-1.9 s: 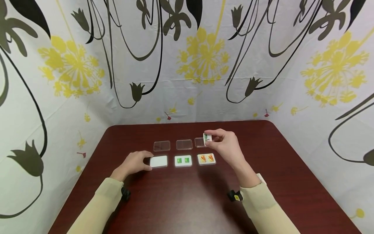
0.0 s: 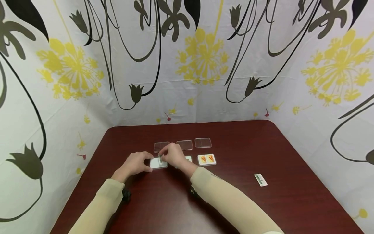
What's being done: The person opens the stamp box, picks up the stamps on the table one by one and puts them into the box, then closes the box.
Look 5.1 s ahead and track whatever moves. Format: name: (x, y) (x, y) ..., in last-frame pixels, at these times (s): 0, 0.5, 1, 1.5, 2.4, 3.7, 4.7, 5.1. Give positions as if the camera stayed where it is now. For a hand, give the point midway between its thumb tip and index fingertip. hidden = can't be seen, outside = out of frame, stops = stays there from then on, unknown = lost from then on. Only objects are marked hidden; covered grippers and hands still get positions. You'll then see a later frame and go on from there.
right hand: (164, 156) (164, 160) (164, 160) (164, 160) (164, 159) (184, 154) (223, 166) (241, 170)

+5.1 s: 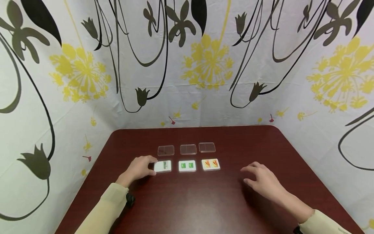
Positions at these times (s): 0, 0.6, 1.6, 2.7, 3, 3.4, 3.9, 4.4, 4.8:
white stamp with dark green print: hidden (264, 185) (265, 186) (261, 185) (256, 182) (247, 179) (232, 175) (216, 173) (200, 171)
right hand: (246, 175) (262, 180) (265, 187) (260, 185) (256, 182) (245, 176) (231, 172) (217, 172) (201, 170)

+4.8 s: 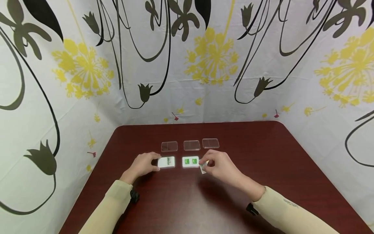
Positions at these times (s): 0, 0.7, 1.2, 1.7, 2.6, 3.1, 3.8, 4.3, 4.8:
white stamp with dark green print: (203, 168) (184, 158) (176, 154) (168, 156) (163, 160) stops
right hand: (205, 167) (185, 157) (175, 150) (169, 152) (164, 156) (164, 158) (164, 158) (164, 157) (168, 154)

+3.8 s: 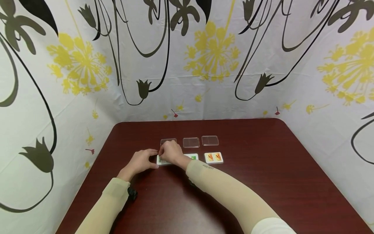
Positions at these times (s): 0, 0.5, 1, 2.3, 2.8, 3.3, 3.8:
left hand: (162, 159) (162, 159) (162, 160) (167, 142) stops
right hand: (163, 155) (163, 154) (167, 152) (175, 142) (177, 143) (177, 144) unknown

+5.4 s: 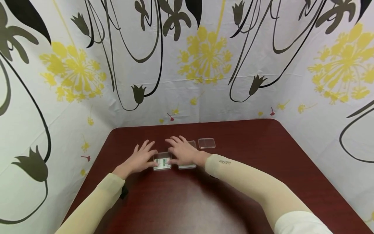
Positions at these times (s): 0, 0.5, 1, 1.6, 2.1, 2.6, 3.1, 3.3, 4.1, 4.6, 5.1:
left hand: (161, 159) (162, 163) (161, 164) (161, 164) (161, 164) (161, 164) (163, 155) (167, 148) (179, 141) (186, 146) (186, 146)
right hand: (172, 158) (172, 162) (171, 164) (171, 165) (171, 166) (171, 165) (172, 154) (177, 149) (192, 142) (196, 145) (196, 146)

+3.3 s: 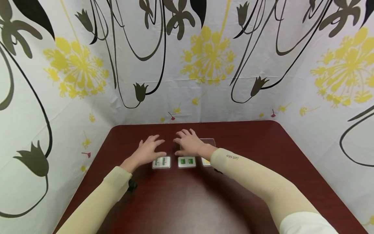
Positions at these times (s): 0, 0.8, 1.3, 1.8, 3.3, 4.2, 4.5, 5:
clear plastic box lid: (190, 144) (190, 144) (188, 145) (188, 145) (187, 143) (186, 150) (187, 155) (186, 161)
left hand: (168, 147) (180, 140) (187, 145) (187, 145) (185, 143) (184, 151) (184, 156) (185, 161)
right hand: (178, 148) (193, 142) (196, 145) (196, 146) (196, 144) (196, 151) (197, 156) (196, 161)

